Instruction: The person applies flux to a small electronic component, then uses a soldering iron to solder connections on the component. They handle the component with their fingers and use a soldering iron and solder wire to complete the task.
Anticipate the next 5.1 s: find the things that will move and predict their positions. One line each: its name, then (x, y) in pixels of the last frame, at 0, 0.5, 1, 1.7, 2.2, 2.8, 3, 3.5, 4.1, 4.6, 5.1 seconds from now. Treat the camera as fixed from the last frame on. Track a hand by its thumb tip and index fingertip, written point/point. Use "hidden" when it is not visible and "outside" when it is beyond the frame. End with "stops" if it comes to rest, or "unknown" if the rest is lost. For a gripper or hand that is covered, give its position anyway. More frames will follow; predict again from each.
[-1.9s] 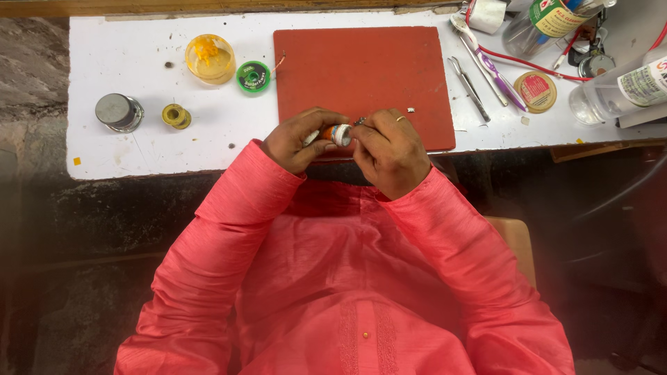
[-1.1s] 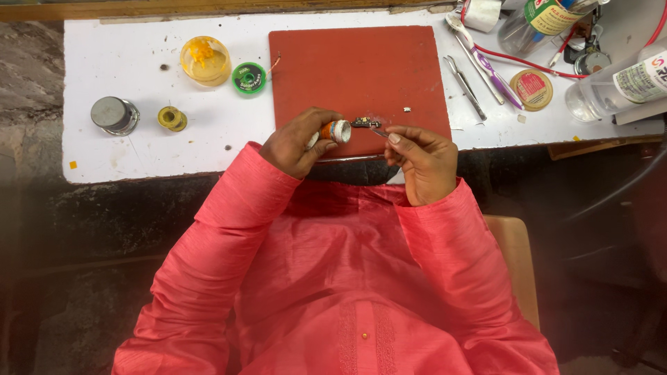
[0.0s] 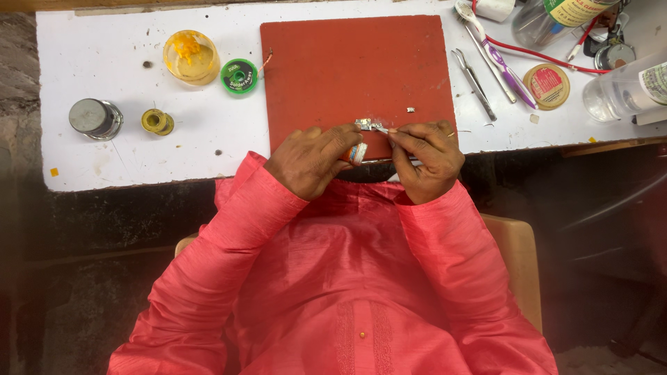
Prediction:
small solder paste jar with orange label: (354, 153) (345, 168) (348, 162) (350, 151) (349, 153) (342, 129) (259, 52) outside outside stops
small round jar lid: hidden hidden hidden hidden hidden (317, 142) (242, 83) hidden hidden hidden (154, 31)
scalpel blade: (382, 129) (375, 145) (376, 139) (376, 128) (375, 129) (391, 102) (397, 80) (400, 38) stops
small circuit board: (368, 124) (358, 143) (360, 136) (362, 122) (361, 126) (361, 96) stops
left hand: (344, 166)/(357, 136) (337, 180)/(349, 152) (338, 174)/(351, 146) (340, 165)/(354, 134) (340, 166)/(352, 138) (337, 146)/(342, 113) (263, 66)/(256, 40) outside outside (221, 52)/(185, 11) (307, 170)/(302, 168)
right hand: (396, 139)/(391, 130) (389, 151)/(383, 145) (391, 147)/(385, 140) (390, 137)/(385, 130) (389, 138)/(383, 133) (399, 109)/(401, 102) (407, 88)/(409, 81) (403, 27)/(411, 17) (432, 63)/(435, 54) (550, 83)/(567, 74) outside

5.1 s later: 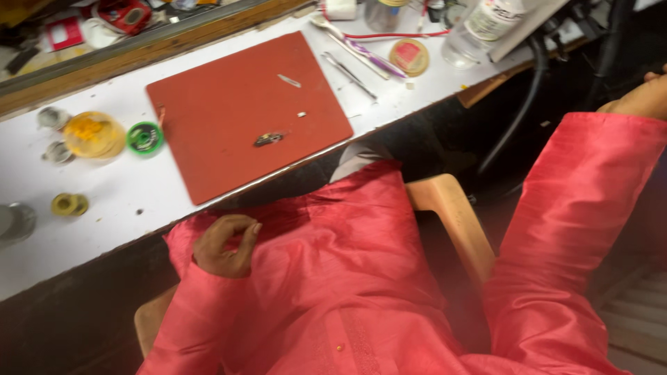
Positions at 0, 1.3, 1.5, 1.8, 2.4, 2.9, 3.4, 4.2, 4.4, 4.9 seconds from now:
gray soldering iron: hidden hidden hidden (376, 157) (357, 166) (383, 152) (363, 190) (349, 176) stops
left hand: (256, 222)/(250, 222) (268, 152)/(261, 144) (266, 152)/(262, 147) (267, 151)/(265, 143) (261, 150)/(260, 142) (266, 151)/(263, 144) (266, 151)/(265, 144) (270, 152)/(266, 144) stops

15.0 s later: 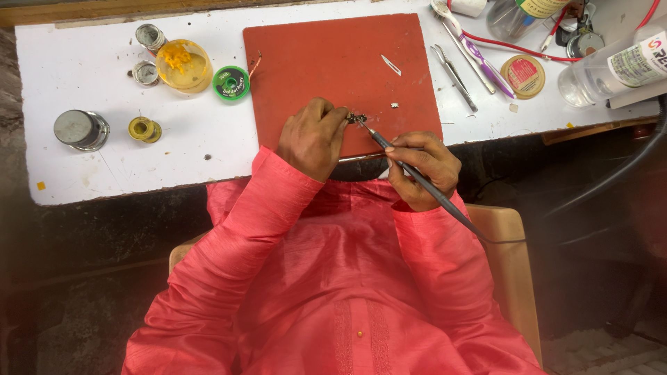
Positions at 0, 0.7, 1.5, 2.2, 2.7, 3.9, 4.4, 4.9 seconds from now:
gray soldering iron: (414, 173) (425, 169) (423, 172) (418, 174) (418, 174) (418, 176) (427, 173) (423, 173)
right hand: (391, 155)/(392, 148) (398, 155)/(403, 148) (399, 156)/(402, 149) (393, 157)/(396, 149) (393, 158)/(395, 150) (393, 158)/(395, 150) (401, 157)/(407, 150) (399, 158)/(404, 150)

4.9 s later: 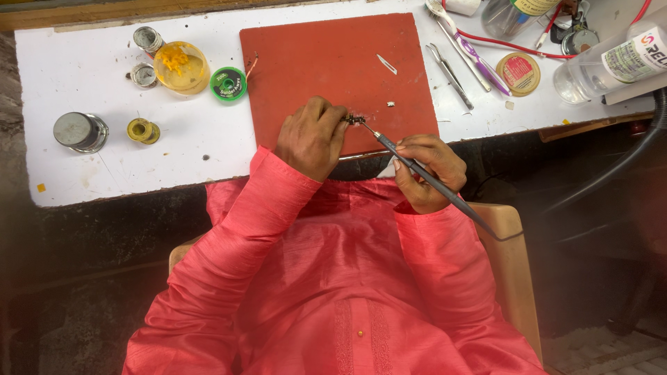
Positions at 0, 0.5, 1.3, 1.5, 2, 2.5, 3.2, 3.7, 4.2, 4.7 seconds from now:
gray soldering iron: (421, 172) (416, 175) (414, 175) (415, 175) (423, 175) (420, 175) (504, 153) (450, 55) (436, 56) (448, 71)
right hand: (397, 156)/(402, 149) (391, 158)/(393, 149) (389, 158)/(391, 149) (389, 160)/(391, 151) (397, 157)/(401, 149) (395, 157)/(398, 150) (501, 145)/(507, 134) (447, 32)/(434, 30) (444, 65)/(424, 69) (414, 119)/(414, 112)

